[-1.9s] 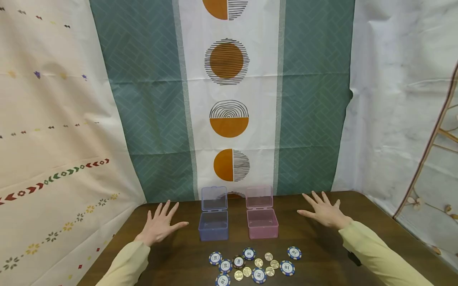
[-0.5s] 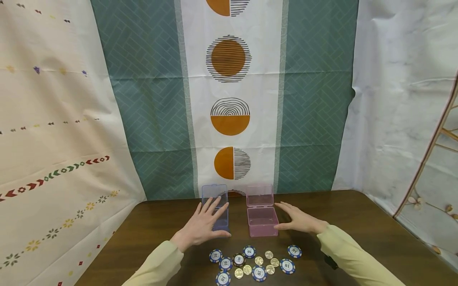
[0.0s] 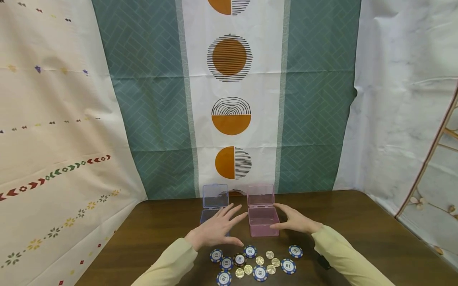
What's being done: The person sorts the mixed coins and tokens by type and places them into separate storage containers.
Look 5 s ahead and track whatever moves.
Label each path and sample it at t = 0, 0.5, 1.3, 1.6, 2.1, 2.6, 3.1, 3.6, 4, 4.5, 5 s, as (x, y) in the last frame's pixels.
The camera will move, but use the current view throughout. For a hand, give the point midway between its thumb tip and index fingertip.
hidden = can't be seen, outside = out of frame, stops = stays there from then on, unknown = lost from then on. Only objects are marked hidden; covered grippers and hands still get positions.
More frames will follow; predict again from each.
gold coin: (240, 273) (240, 273) (240, 273) (240, 272) (241, 272) (241, 264) (242, 247) (243, 231) (243, 222) (249, 216) (254, 217)
left hand: (243, 229) (246, 245) (240, 271) (240, 273) (239, 272) (239, 261) (239, 245) (241, 229) (240, 221) (245, 215) (250, 217)

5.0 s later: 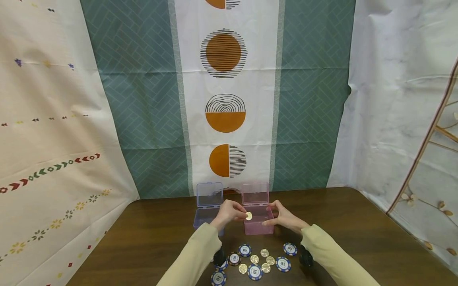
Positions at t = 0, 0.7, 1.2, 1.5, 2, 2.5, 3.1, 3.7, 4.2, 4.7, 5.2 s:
gold coin: (248, 216) (260, 225) stops
gold coin: (243, 269) (243, 269) (243, 269) (243, 269) (243, 269) (243, 269) (244, 269) (245, 264) (246, 260) (245, 249) (244, 235)
left hand: (245, 215) (245, 216) (245, 223) (246, 234) (244, 255) (242, 267) (243, 268) (245, 262) (244, 259) (242, 247) (241, 234)

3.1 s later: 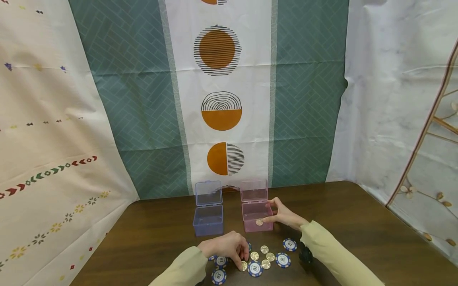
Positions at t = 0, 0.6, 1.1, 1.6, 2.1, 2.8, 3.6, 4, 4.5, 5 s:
gold coin: (243, 266) (244, 261) (245, 258) (243, 246) (242, 233) (242, 219) (248, 212) (254, 227) stops
left hand: (243, 266) (243, 260) (243, 256) (240, 245) (240, 232) (240, 218) (243, 208) (246, 209) (250, 218) (253, 235)

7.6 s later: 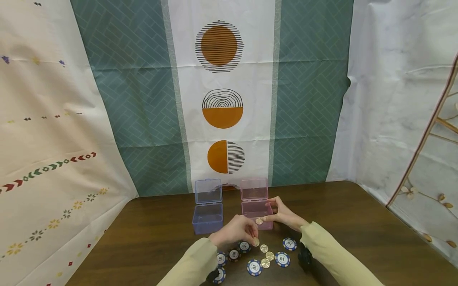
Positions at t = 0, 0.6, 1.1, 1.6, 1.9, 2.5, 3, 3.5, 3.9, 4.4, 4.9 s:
gold coin: (255, 241) (253, 231) (249, 226) (246, 215) (246, 210) (251, 224) stops
left hand: (255, 242) (251, 231) (246, 225) (243, 215) (243, 210) (242, 205) (249, 214) (261, 230) (262, 242) (264, 250) (264, 248)

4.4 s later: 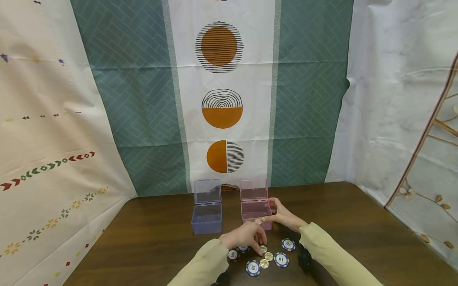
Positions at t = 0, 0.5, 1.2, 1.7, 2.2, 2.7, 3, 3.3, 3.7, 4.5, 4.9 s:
gold coin: (263, 249) (264, 248) (264, 246) (261, 235) (256, 222) (252, 213) (250, 210) (248, 207) (255, 216) stops
left hand: (263, 250) (263, 248) (263, 247) (260, 236) (254, 222) (250, 213) (248, 210) (245, 207) (244, 205) (252, 214) (256, 225)

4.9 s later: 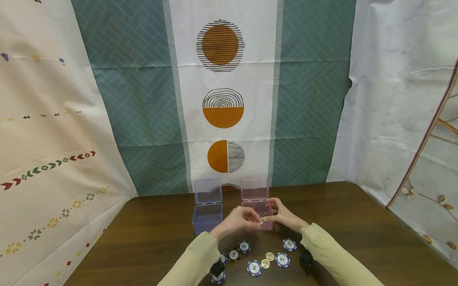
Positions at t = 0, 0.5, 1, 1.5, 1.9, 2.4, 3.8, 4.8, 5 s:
gold coin: (270, 256) (270, 256) (270, 256) (271, 256) (271, 253) (268, 245) (251, 210) (258, 219) hidden
left hand: (257, 225) (264, 243) (269, 252) (271, 255) (271, 254) (266, 244) (247, 209) (253, 217) (257, 228)

